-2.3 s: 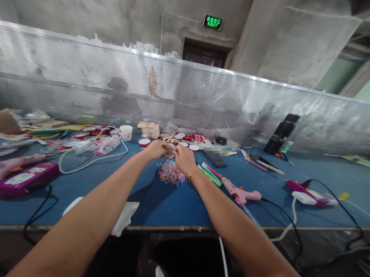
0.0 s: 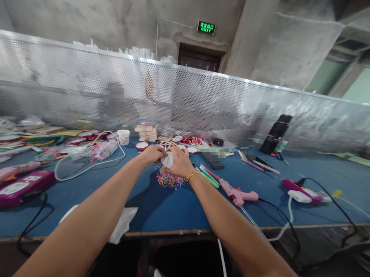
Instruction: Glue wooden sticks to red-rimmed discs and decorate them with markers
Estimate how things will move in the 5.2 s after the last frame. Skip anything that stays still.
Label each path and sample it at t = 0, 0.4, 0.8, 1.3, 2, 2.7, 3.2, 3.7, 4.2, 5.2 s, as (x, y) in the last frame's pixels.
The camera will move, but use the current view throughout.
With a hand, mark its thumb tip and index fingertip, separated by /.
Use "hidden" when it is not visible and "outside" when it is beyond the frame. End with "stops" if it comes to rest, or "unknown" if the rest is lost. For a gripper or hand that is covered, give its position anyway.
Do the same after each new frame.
red-rimmed white disc: (167, 159) (167, 160) (168, 156) (172, 152) (170, 153) (167, 155) stops
left hand: (169, 156)/(165, 156) (168, 157)/(166, 156) (168, 155)/(164, 154) (170, 150)/(166, 150) (169, 152)/(166, 150) (167, 153)/(162, 152) (167, 153)/(165, 151) (166, 147)/(165, 150) (165, 146)/(164, 149) (165, 145)/(163, 147)

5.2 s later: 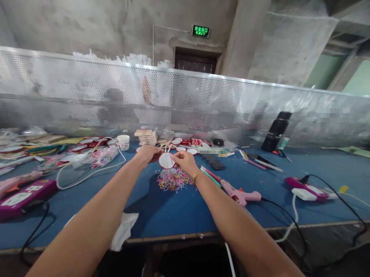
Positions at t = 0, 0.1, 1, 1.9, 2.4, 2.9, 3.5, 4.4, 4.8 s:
red-rimmed white disc: (166, 161) (167, 160) (172, 154) (174, 154) (174, 155) (172, 155) (166, 160) (164, 159) (162, 161)
left hand: (164, 149)/(163, 150) (164, 149)/(163, 150) (167, 162)/(167, 158) (169, 165)/(170, 164) (170, 165)/(169, 165) (167, 161)/(165, 161) (167, 152)/(167, 151) (169, 155)/(168, 155) (168, 152)/(167, 155)
right hand: (171, 157)/(173, 159) (171, 156)/(173, 159) (177, 153)/(179, 155) (180, 153)/(181, 155) (180, 153)/(180, 155) (177, 153)/(178, 155) (172, 156)/(173, 158) (169, 159)/(169, 155) (168, 160)/(169, 157)

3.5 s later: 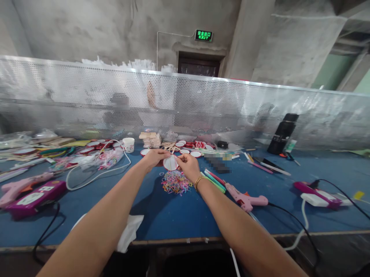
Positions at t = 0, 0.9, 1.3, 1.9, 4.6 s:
red-rimmed white disc: (171, 162) (169, 162) (167, 163) (171, 158) (151, 175)
left hand: (172, 154)/(172, 154) (174, 157)/(172, 157) (173, 154)/(171, 158) (170, 155)/(170, 155) (159, 162)/(162, 160)
right hand: (176, 158)/(177, 161) (174, 161)/(173, 157) (172, 163)/(173, 159) (176, 159)/(177, 155) (166, 159)/(165, 158)

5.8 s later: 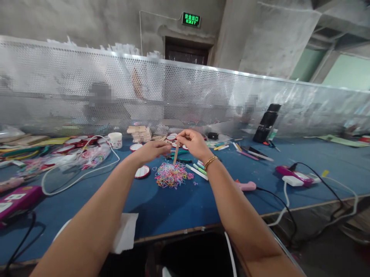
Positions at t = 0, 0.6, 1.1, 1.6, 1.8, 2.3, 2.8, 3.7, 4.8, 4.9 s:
wooden craft stick: (176, 152) (167, 140) (166, 142) (167, 140) (167, 142) (167, 141) (163, 156) (162, 154) (162, 142) (158, 139)
red marker: (212, 169) (212, 169) (212, 169) (212, 169) (212, 169) (210, 167) (196, 164) hidden (172, 142) (170, 141)
pink hot glue gun: (240, 185) (240, 185) (232, 185) (241, 183) (245, 180) (247, 181) (250, 182) stops
left hand: (172, 149)/(172, 153) (166, 142)/(171, 145) (169, 142)/(171, 147) (167, 143)/(169, 148) (168, 143)/(170, 148) (166, 144)/(169, 149) (168, 153)/(168, 153) (168, 150)/(166, 151) (173, 143)/(170, 146) (171, 141)/(167, 144)
right hand: (177, 137)/(177, 139) (196, 142)/(196, 144) (229, 177)/(236, 181) (248, 181)/(249, 183) (254, 177)/(254, 181) (218, 167)/(218, 168) (206, 166)/(206, 167) unknown

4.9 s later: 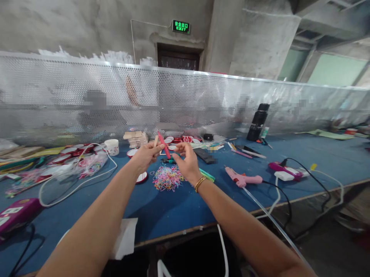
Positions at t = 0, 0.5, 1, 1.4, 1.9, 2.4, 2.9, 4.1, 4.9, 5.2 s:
wooden craft stick: (155, 145) (148, 140) (162, 149) (163, 159) (157, 146) (169, 161) (172, 166) (168, 163) (168, 167) (168, 167)
red marker: (165, 146) (157, 140) (172, 157) (185, 148) (181, 152) (183, 152) (185, 151) (181, 154) (180, 156) (179, 156)
left hand: (167, 146)/(164, 149) (159, 141)/(155, 144) (169, 151)/(166, 153) (168, 150)/(173, 152) (162, 147)/(166, 148) (174, 158)/(176, 160) (179, 168)/(174, 169) (176, 167)/(170, 167) stops
right hand: (175, 153)/(178, 148) (175, 137)/(174, 136) (166, 157)/(164, 140) (185, 148)/(181, 139) (180, 153)/(178, 149) (181, 150)/(179, 145) (182, 149)/(180, 146) (176, 151)/(173, 150) (177, 154)/(178, 157) (176, 154)/(177, 158)

